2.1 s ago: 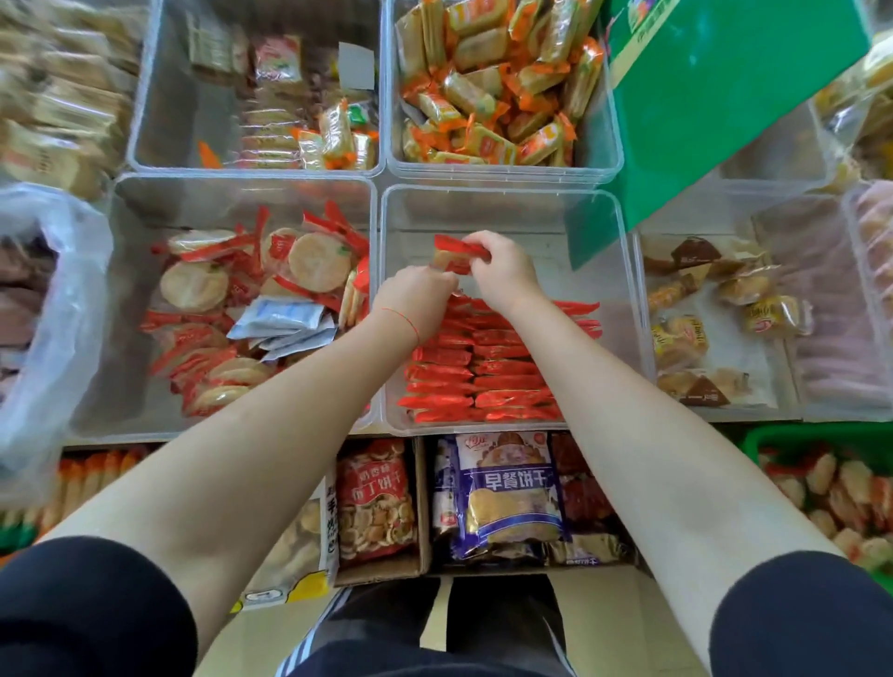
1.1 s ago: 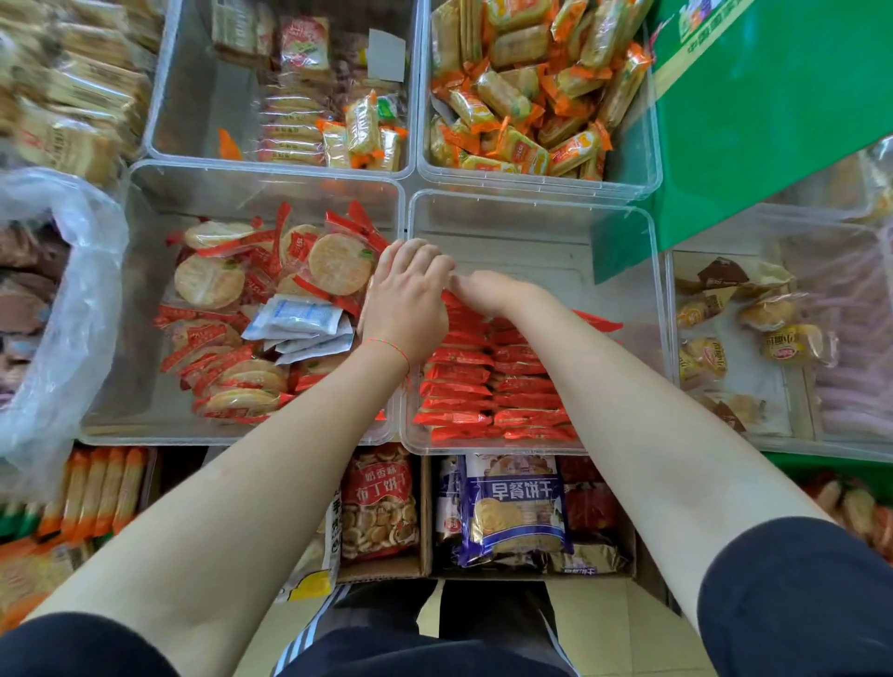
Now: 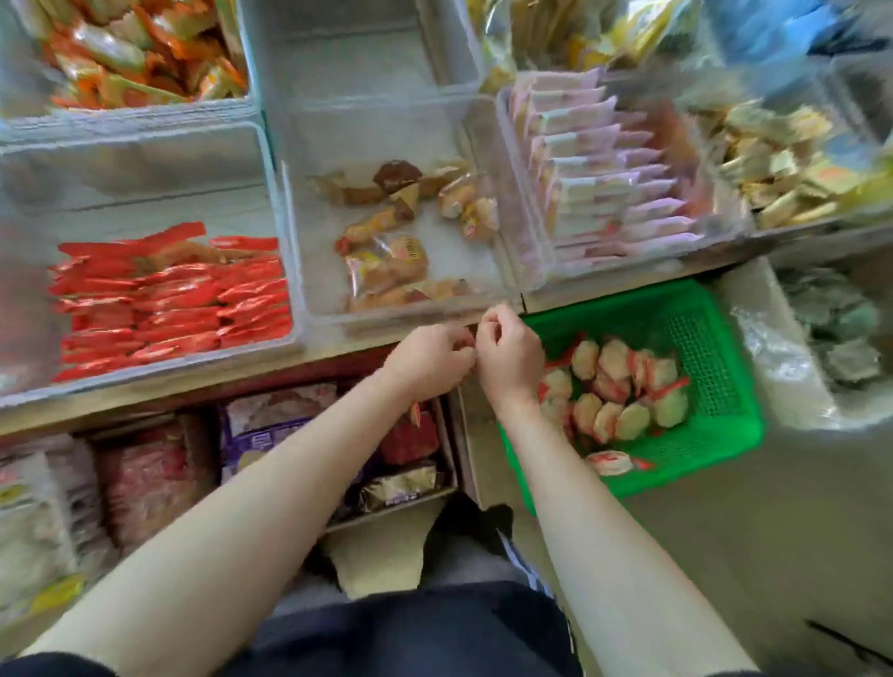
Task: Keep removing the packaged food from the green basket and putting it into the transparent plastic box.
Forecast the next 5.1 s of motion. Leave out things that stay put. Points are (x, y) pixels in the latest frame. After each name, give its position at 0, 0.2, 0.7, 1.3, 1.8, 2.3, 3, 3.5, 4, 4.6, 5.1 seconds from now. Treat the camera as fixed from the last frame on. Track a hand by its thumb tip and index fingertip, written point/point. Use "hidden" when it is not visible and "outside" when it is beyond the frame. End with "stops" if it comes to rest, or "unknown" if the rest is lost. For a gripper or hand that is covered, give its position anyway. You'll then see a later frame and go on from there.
round cake in red-edged wrapper: hidden hidden (596, 411) (637, 407) (650, 381) (636, 379) (307, 410) (185, 350) (188, 212) (178, 238) (160, 252)
round cake in red-edged wrapper: hidden hidden (586, 381) (602, 375) (625, 388) (556, 395) (222, 439) (133, 390) (22, 250) (51, 221) (60, 227)
left hand: (468, 349)/(476, 355) (553, 399)/(549, 410) (578, 400)/(575, 408) (620, 380)/(600, 376) (645, 364)/(657, 365) (544, 333)/(585, 363) (222, 430)/(236, 408) (142, 406)/(133, 376) (42, 259)/(17, 294) (34, 238)/(39, 251) (46, 243)/(50, 259)
right hand: (492, 324)/(484, 329) (562, 381)/(567, 369) (628, 423)/(609, 393) (646, 380)/(640, 374) (663, 364)/(631, 363) (650, 347)/(595, 361) (304, 420)/(289, 407) (176, 359)/(188, 350) (184, 210)/(203, 201) (185, 237)/(193, 232) (142, 218)/(164, 225)

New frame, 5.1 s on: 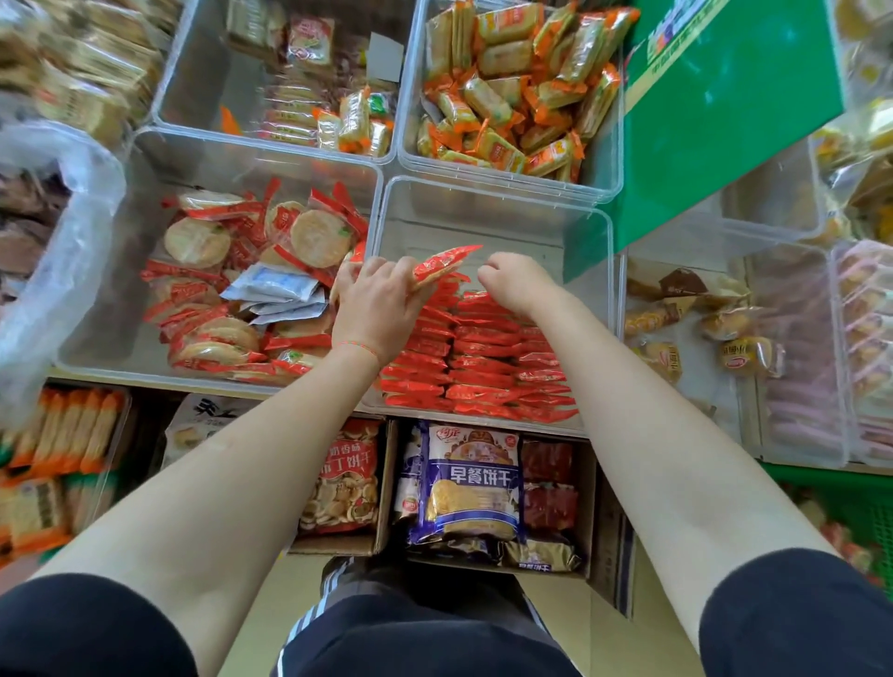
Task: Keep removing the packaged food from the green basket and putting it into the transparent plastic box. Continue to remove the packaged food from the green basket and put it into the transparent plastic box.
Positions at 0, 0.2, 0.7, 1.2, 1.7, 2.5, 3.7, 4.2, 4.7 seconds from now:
round cake in red-edged wrapper: (441, 265) (446, 269) (494, 263) (469, 282) (488, 293) hidden hidden hidden hidden
round cake in red-edged wrapper: hidden hidden hidden hidden hidden (770, 634) (744, 564) (773, 551) (825, 584)
round cake in red-edged wrapper: (759, 649) (759, 649) (759, 649) (759, 649) (759, 649) (759, 649) (737, 603) (870, 577) (891, 581)
left hand: (430, 277)/(411, 284) (434, 281)/(414, 281) (439, 290)/(411, 267) (436, 290)/(411, 269) (418, 297)/(407, 291) (788, 590)/(770, 589) (757, 589)/(751, 575) (780, 564)/(779, 551) (883, 557)/(840, 524)
right hand: (487, 269)/(486, 273) (464, 285)/(443, 225) (507, 258)/(491, 255) (480, 278)/(475, 275) (541, 336)/(531, 343) (784, 642)/(801, 607) (745, 635)/(722, 617) (886, 581)/(840, 555) (886, 556)/(865, 549)

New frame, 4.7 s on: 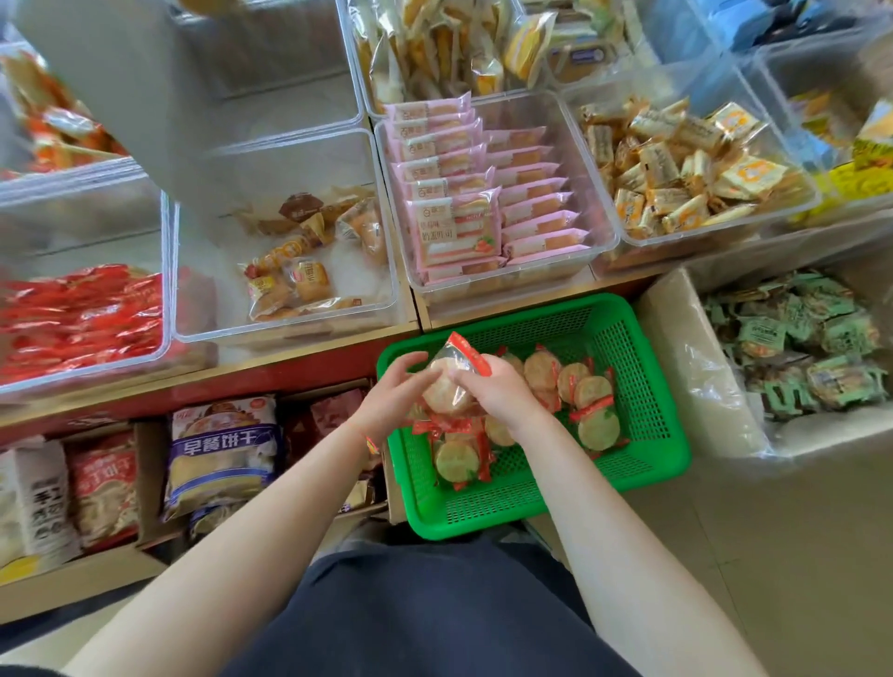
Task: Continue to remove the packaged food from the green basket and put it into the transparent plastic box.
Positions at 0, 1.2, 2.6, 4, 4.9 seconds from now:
round cake in red-edged wrapper: (420, 412) outside (23, 286) (139, 266) hidden
round cake in red-edged wrapper: (451, 384) outside (126, 279) (86, 269) (86, 269)
left hand: (439, 366)/(429, 354) outside (36, 294)/(29, 290) (48, 338)/(58, 329) (41, 334)/(49, 339)
right hand: (450, 364)/(449, 367) outside/(39, 348) (149, 272)/(161, 279) (145, 264)/(147, 267) (102, 263)/(154, 263)

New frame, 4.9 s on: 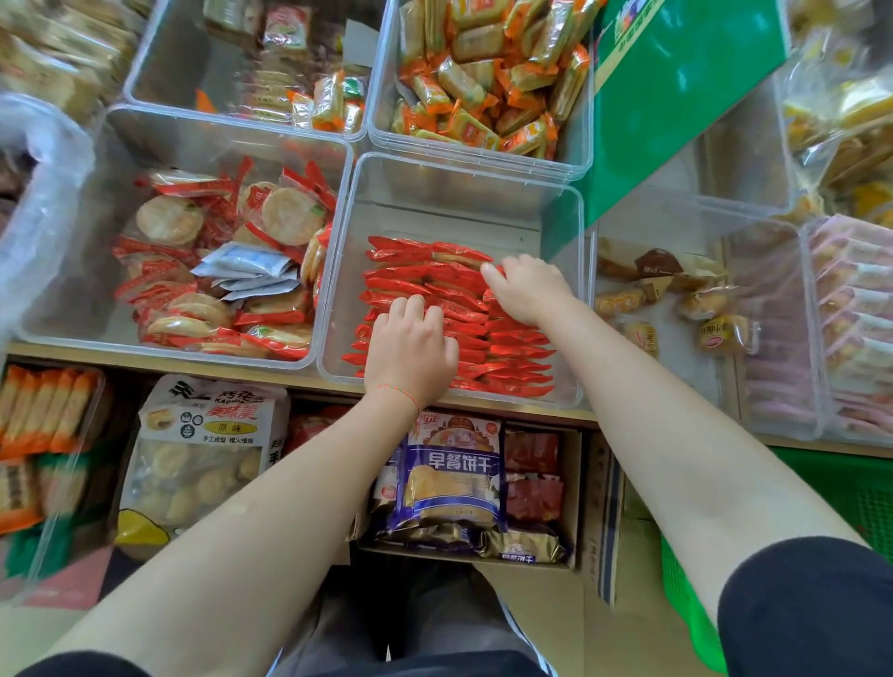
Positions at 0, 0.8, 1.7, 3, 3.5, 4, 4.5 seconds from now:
round cake in red-edged wrapper: (762, 572) (762, 572) (743, 542) (807, 547) (800, 524) (747, 538) (449, 437)
round cake in red-edged wrapper: hidden hidden (855, 553) (824, 531) (850, 537) (818, 537) (498, 494)
left hand: (444, 332)/(429, 332) (590, 422)/(582, 423) (770, 555)/(758, 560) (820, 557)/(808, 542) (813, 534)/(798, 518) (747, 525)/(745, 525) (444, 481)/(443, 435)
right hand: (487, 264)/(505, 271) (619, 446)/(629, 472) (748, 575)/(756, 524) (812, 556)/(837, 535) (869, 543)/(849, 527) (827, 559)/(835, 548) (518, 486)/(496, 470)

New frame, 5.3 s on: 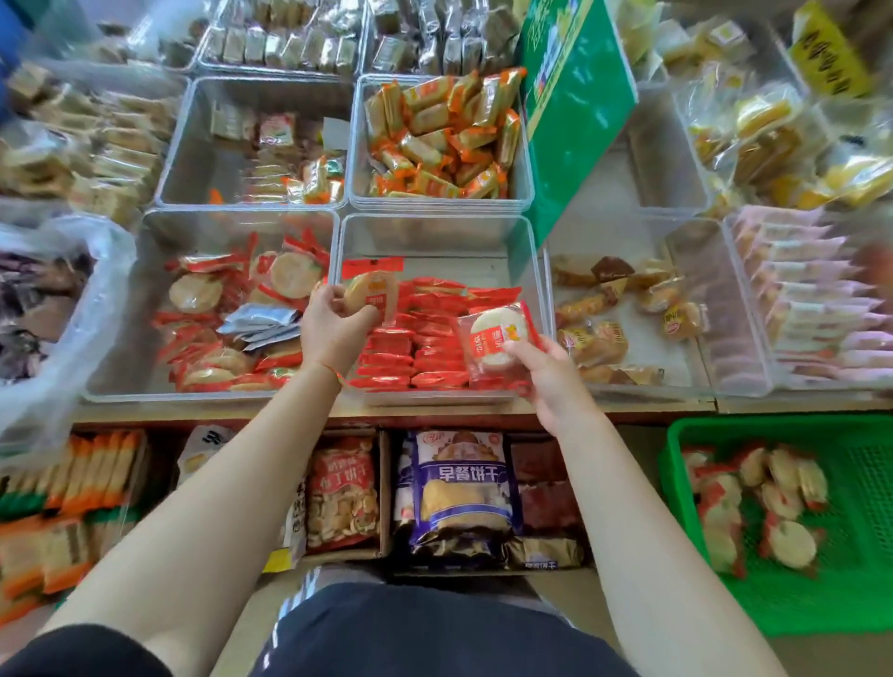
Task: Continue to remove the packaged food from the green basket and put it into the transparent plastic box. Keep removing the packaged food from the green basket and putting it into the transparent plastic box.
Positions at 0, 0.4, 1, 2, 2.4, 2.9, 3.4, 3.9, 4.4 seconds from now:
round cake in red-edged wrapper: (370, 289) (354, 251) (372, 254) (377, 272) (381, 271) (381, 271) hidden hidden hidden
round cake in red-edged wrapper: (498, 339) (428, 238) (392, 276) hidden hidden hidden hidden hidden hidden
round cake in red-edged wrapper: hidden hidden hidden hidden hidden hidden (732, 488) (730, 527) (780, 472)
left hand: (373, 312)/(360, 308) (356, 272)/(341, 276) (346, 277)/(342, 259) (346, 275)/(346, 260) (351, 279)/(349, 261) (515, 353)/(500, 355) (725, 516)/(713, 497) (722, 505)/(712, 505) (818, 494)/(762, 461)
right hand: (502, 344)/(507, 336) (440, 248)/(443, 238) (401, 272)/(399, 261) (383, 263)/(385, 270) (385, 260)/(388, 254) (544, 345)/(536, 349) (723, 513)/(750, 493) (735, 537)/(733, 531) (802, 477)/(768, 475)

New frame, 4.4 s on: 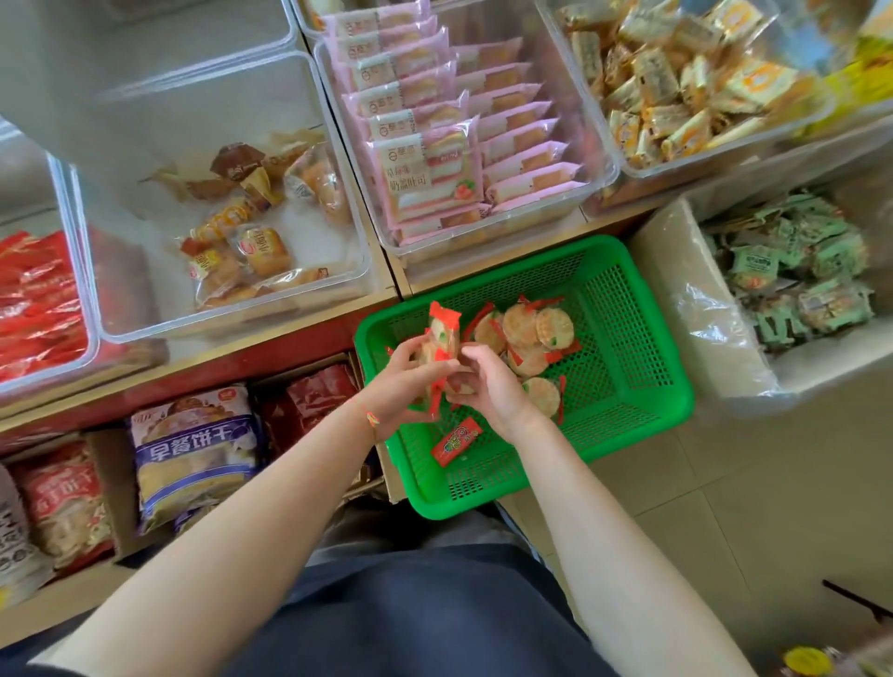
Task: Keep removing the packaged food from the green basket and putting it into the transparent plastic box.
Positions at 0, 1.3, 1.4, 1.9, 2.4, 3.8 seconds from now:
round cake in red-edged wrapper: (441, 349) (131, 462) (72, 463) outside outside outside
round cake in red-edged wrapper: hidden (167, 436) (92, 431) outside outside outside
left hand: (459, 365)/(434, 340) (132, 458)/(150, 448) (56, 470)/(85, 449) outside outside outside
right hand: (458, 347)/(441, 354) (154, 415)/(158, 420) (82, 402)/(65, 409) outside outside outside

